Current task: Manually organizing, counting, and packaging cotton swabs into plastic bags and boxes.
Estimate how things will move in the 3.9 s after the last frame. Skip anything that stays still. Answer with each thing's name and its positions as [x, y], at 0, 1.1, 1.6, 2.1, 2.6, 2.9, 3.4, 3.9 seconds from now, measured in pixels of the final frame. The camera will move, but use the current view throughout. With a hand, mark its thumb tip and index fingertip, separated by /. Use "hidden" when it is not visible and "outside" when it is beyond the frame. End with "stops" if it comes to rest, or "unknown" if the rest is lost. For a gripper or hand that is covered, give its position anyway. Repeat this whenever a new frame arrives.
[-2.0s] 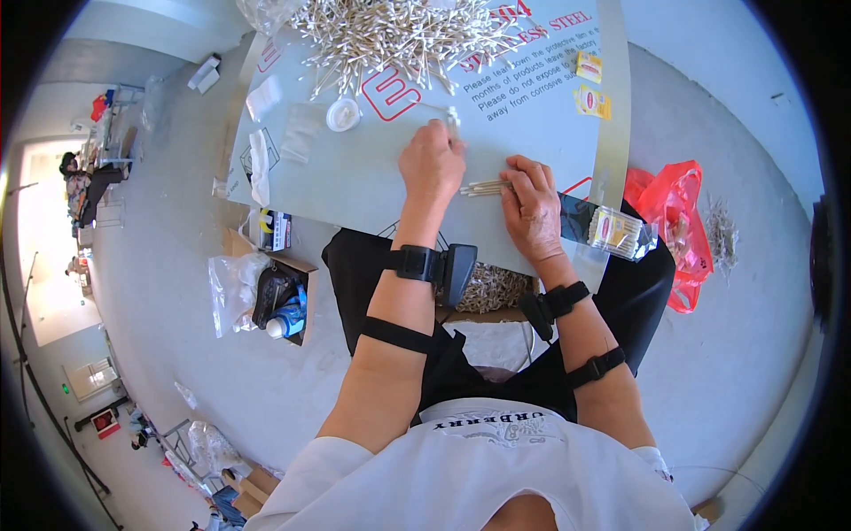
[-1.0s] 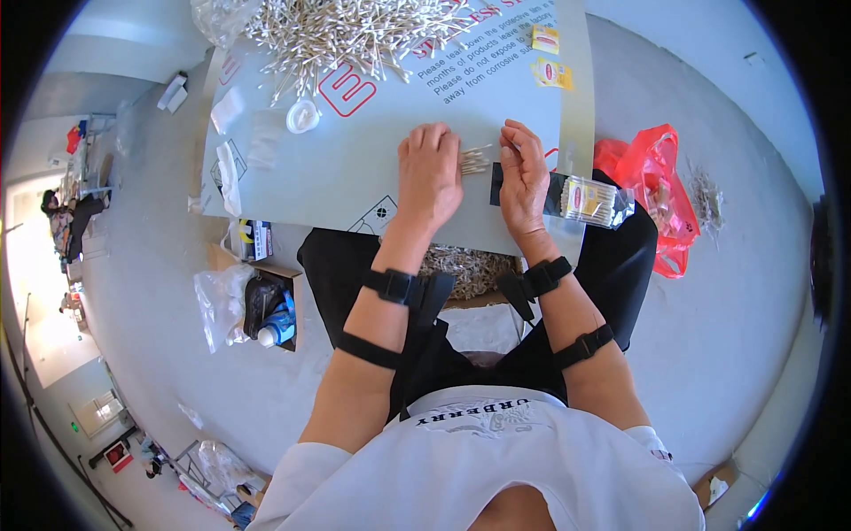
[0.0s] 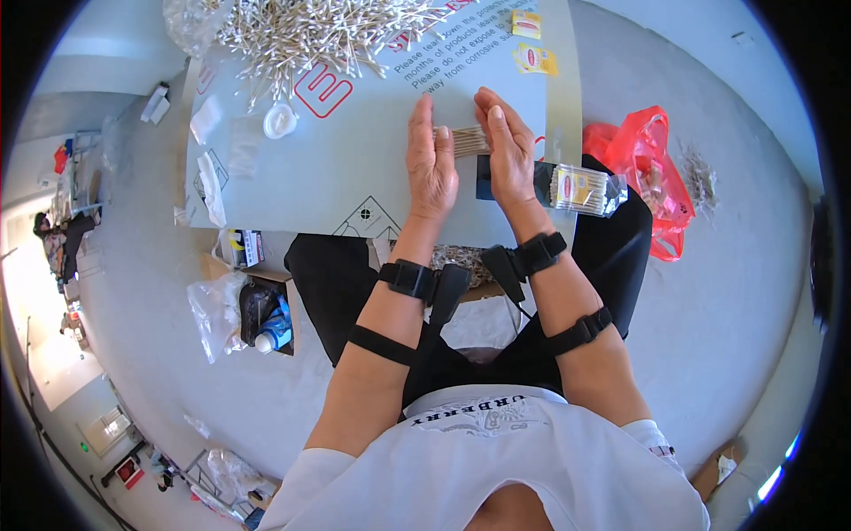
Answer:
bunch of wooden cotton swabs: [464, 141] [468, 158] stops
few loose cotton swabs: hidden hidden [368, 67] [420, 89] [448, 110] [448, 110] hidden hidden
left hand: [443, 126]/[425, 96] [407, 110]/[387, 91] [378, 87]/[370, 96] [410, 111]/[401, 112] [424, 92]/[436, 82] [416, 80]/[417, 74] [454, 145]/[456, 122] [451, 140]/[419, 100]
right hand: [496, 107]/[481, 93] [498, 136]/[500, 135] stops

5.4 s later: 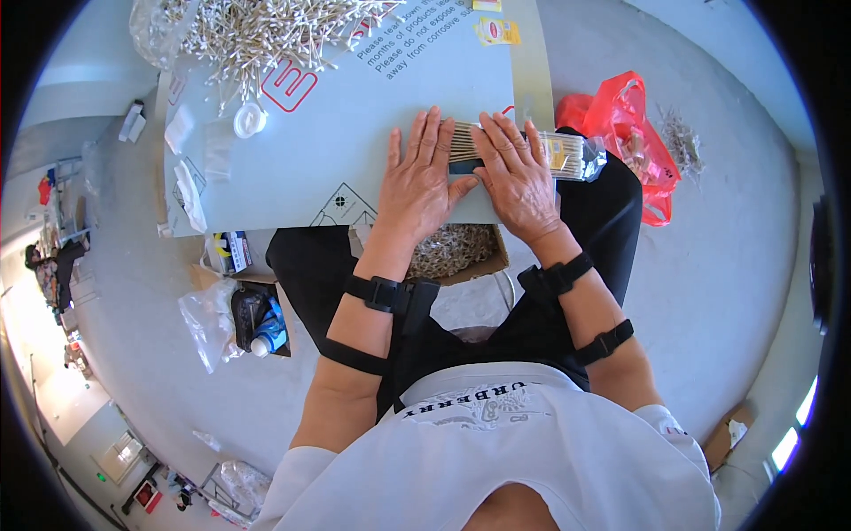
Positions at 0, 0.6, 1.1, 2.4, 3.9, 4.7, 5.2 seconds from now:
bunch of wooden cotton swabs: [460, 141] [464, 142] [462, 144] [463, 141] [512, 151] hidden hidden
clear swab packet with yellow label: [569, 155] [569, 155] [569, 155] [569, 155] [557, 155] [586, 154] [595, 155]
right hand: [478, 171]/[475, 132] [493, 161]/[495, 156] [488, 160]/[488, 151] [502, 153]/[506, 107] [590, 133]/[568, 124] [557, 150]/[560, 141] [541, 154]/[550, 143]

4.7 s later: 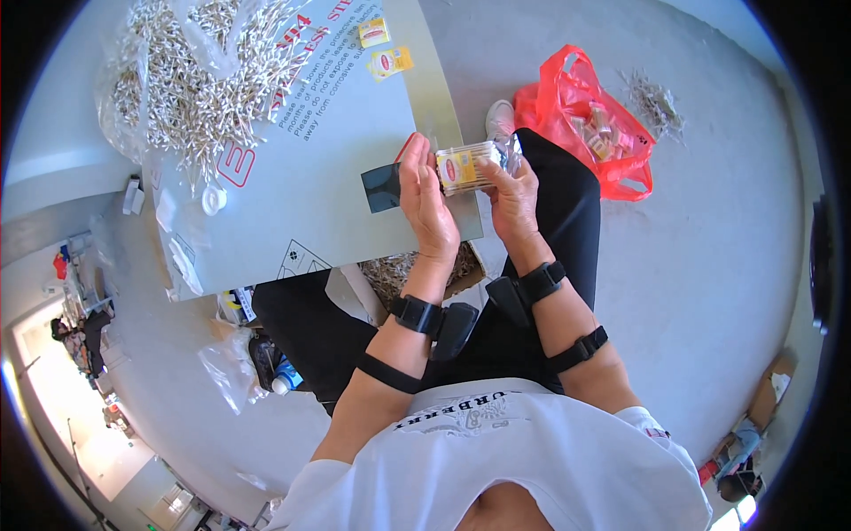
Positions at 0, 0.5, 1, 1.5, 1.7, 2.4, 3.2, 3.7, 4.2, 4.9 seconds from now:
clear swab packet with yellow label: [475, 165] [480, 164] [490, 161] [496, 166] [496, 164] [507, 158] [464, 228] [410, 223] [391, 221] [390, 211]
left hand: [419, 165]/[416, 134] [431, 166]/[426, 139] [422, 169]/[431, 150] [421, 158]/[433, 157] [419, 152]/[437, 156] [457, 165]/[455, 156] [465, 214]/[471, 201] [433, 197]/[428, 191] [428, 193]/[429, 184] [425, 180]/[422, 172]
right hand: [478, 159]/[487, 148] [458, 169]/[469, 155] [458, 175]/[469, 157] [462, 176]/[471, 159] [462, 175]/[471, 160] [491, 152]/[492, 149] [468, 175]/[469, 184] [466, 205]/[467, 173] [440, 202]/[436, 184] [446, 183]/[446, 173]

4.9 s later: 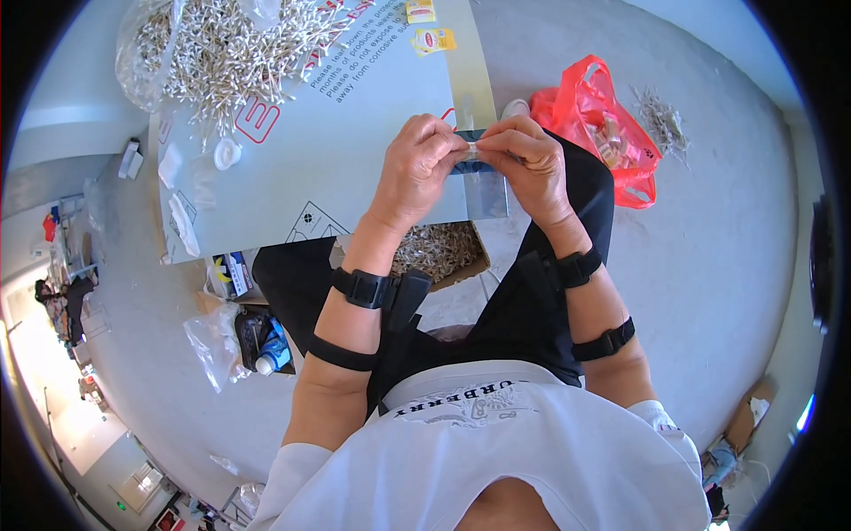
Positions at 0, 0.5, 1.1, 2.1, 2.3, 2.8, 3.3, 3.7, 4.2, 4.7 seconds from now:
left hand: [460, 153]/[460, 144] [467, 149]/[472, 144] [437, 149]/[439, 138] [475, 154]/[468, 149] [468, 151]/[467, 146] [463, 150]/[471, 144] [461, 142]/[455, 125] [465, 142]/[464, 138] [480, 148]/[474, 141] [475, 146]/[472, 139]
right hand: [481, 159]/[483, 148] [484, 150]/[489, 143] [489, 141]/[494, 139] [482, 156]/[482, 148] [481, 151]/[485, 145] [488, 148]/[494, 144] [496, 141]/[503, 140] [495, 143]/[498, 141] stops

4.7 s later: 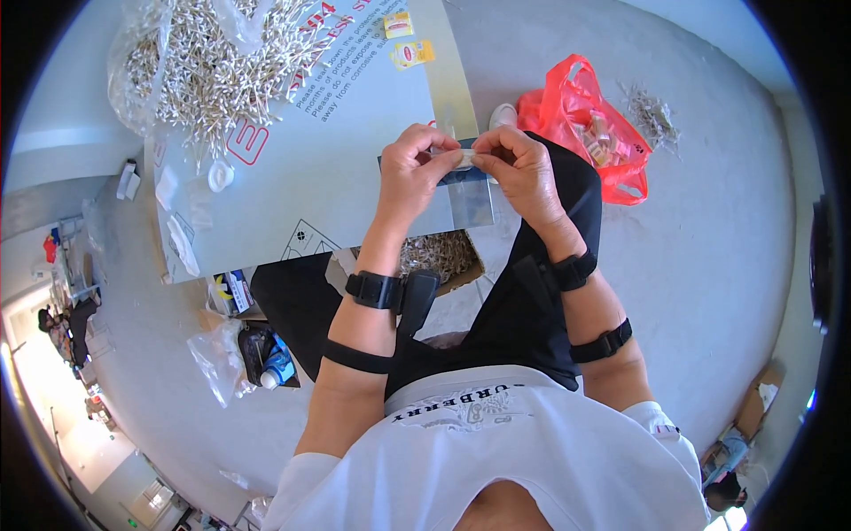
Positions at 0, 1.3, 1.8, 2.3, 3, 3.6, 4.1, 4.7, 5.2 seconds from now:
clear swab packet with yellow label: [464, 158] [461, 191] [452, 217] [462, 228] [439, 268] [453, 260] [452, 253] [453, 276] [467, 271]
left hand: [457, 156]/[454, 150] [482, 207]/[467, 173] [491, 231]/[471, 196] [481, 260]/[473, 213] [484, 294]/[472, 259] [427, 266]/[455, 241] [453, 275]/[447, 243] [467, 293]/[453, 270] [486, 284]/[469, 261]
right hand: [474, 157]/[481, 153] [457, 214]/[455, 192] [450, 229]/[448, 201] [458, 235]/[455, 205] [444, 264]/[438, 238] [462, 229]/[448, 210] [454, 266]/[451, 238] [461, 281]/[457, 258] [468, 277]/[469, 254]

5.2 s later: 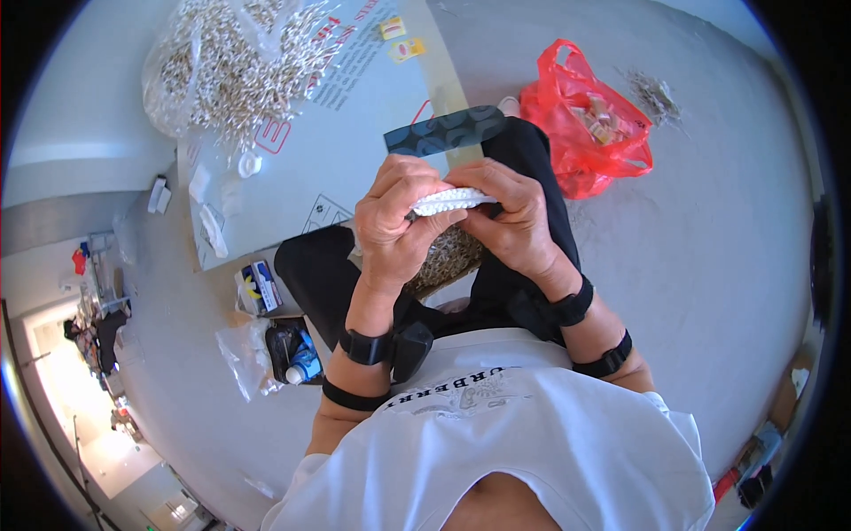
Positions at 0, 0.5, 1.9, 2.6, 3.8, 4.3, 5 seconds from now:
clear swab packet with yellow label: [452, 202] [549, 135] hidden hidden hidden hidden hidden
small empty clear plastic bag: hidden hidden hidden [244, 203] [387, 237] [407, 215] [423, 204]
left hand: [471, 213]/[450, 189] [458, 190]/[451, 171] [255, 170]/[254, 170] [250, 200]/[246, 208] [384, 221]/[374, 219] [398, 206]/[398, 211] [422, 199]/[417, 208]
right hand: [456, 213]/[451, 186] [564, 137]/[559, 136] [479, 135]/[472, 132] [473, 142]/[467, 140] [391, 221]/[370, 203] [412, 199]/[420, 204] [430, 192]/[436, 201]

